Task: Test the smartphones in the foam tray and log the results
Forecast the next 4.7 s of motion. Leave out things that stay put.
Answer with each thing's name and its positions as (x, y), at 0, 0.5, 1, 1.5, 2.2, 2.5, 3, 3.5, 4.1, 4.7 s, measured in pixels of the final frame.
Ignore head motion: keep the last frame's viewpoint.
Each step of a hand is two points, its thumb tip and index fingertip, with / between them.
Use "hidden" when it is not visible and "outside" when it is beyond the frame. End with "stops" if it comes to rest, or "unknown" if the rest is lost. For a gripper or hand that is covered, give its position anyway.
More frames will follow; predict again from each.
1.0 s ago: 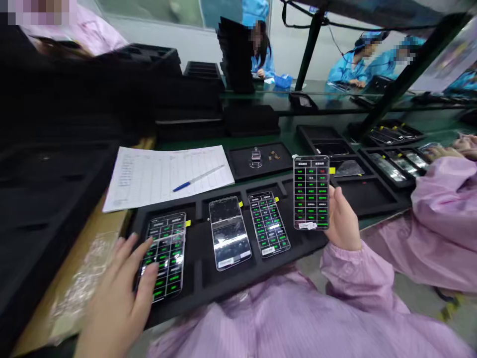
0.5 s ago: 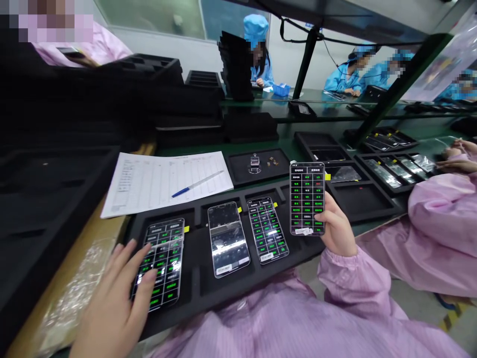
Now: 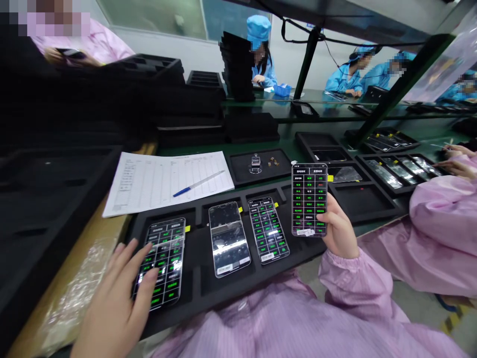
smartphone with yellow tab: (309, 200) (310, 200) (310, 202) (313, 204) (315, 208) (292, 210) (288, 219) (281, 251) (289, 275) (277, 243)
right hand: (315, 216)/(314, 192) (317, 215)/(316, 190) (318, 211)/(318, 194) (322, 201)/(317, 194) (316, 200)/(307, 199) (317, 203)/(296, 197) (309, 193)/(294, 191) (310, 215)/(286, 213) (314, 218)/(287, 235) (290, 207)/(279, 203)

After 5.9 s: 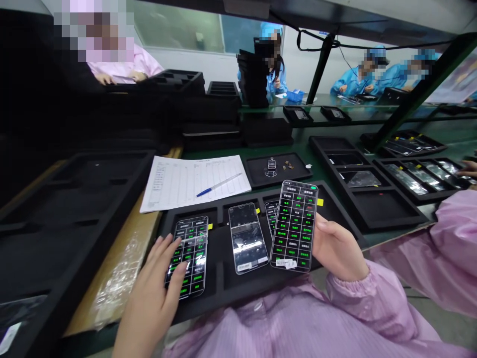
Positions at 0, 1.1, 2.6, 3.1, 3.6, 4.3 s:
smartphone with yellow tab: (294, 226) (297, 216) (321, 216) stops
left hand: (182, 264)/(181, 241) (183, 267)/(181, 242) (183, 266)/(183, 241) (171, 268)/(172, 246) (166, 273)/(172, 253) (169, 276)/(177, 255)
right hand: (313, 224)/(300, 210) (318, 223)/(301, 202) (331, 199)/(322, 199) unknown

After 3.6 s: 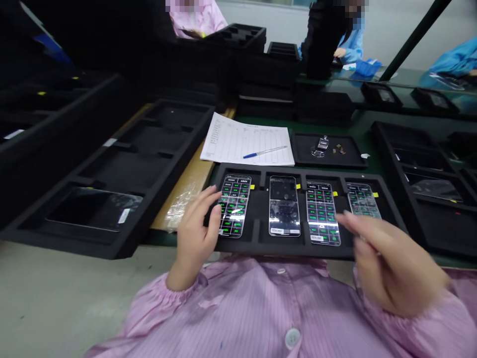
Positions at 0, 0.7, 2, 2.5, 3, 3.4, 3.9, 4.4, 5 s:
left hand: (217, 208)/(222, 195) (219, 211)/(226, 198) (225, 214)/(233, 199) (215, 232)/(230, 224) (207, 211)/(211, 189) (199, 193)/(198, 176) (219, 184)/(213, 171) (249, 198)/(222, 168) (246, 197)/(222, 168)
right hand: (348, 248)/(339, 229) (296, 230)/(285, 215) (296, 233)/(287, 220) (333, 235)/(322, 214) (359, 222)/(356, 200) (372, 231)/(357, 206) (349, 218)/(339, 205) (338, 226)/(331, 213) (336, 223)/(330, 212)

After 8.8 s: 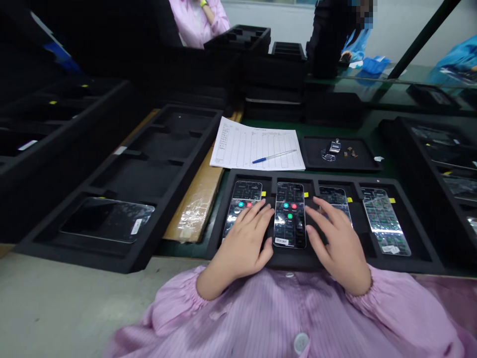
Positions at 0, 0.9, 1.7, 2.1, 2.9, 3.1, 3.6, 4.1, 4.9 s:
smartphone with yellow tab: (290, 214) (302, 215) (289, 237) (288, 237) (296, 240) (294, 237) (291, 231) (293, 224) (297, 212)
left hand: (269, 238)/(277, 212) (295, 209)/(295, 198) (263, 197)/(312, 202) (257, 198)/(306, 207) (269, 200)/(322, 214) (267, 197)/(312, 213) (269, 194)/(307, 208) unknown
right hand: (305, 227)/(299, 212) (306, 231)/(318, 203) (347, 229)/(333, 205) (338, 228)/(328, 207) (320, 285)/(308, 238) (346, 271)/(337, 239) (375, 252)/(358, 221) (353, 226)/(339, 213) (360, 231)/(346, 225)

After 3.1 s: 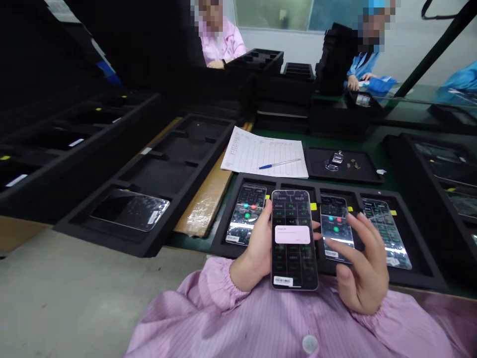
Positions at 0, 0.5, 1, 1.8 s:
smartphone with yellow tab: (294, 240) (291, 235) (293, 228) (297, 216)
right hand: (338, 269)/(329, 237) (367, 254)/(351, 224) (352, 234)/(339, 221) (358, 239)/(346, 232)

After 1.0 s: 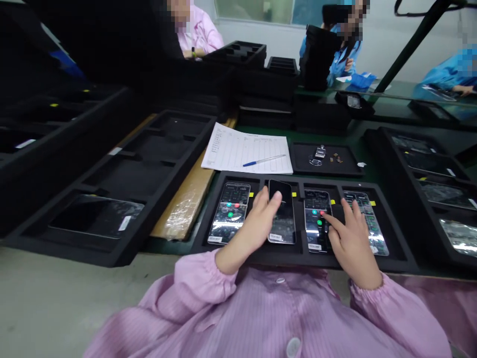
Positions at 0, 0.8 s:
smartphone with yellow tab: (278, 225) (281, 213)
right hand: (335, 228)/(324, 216) (341, 232)/(330, 227)

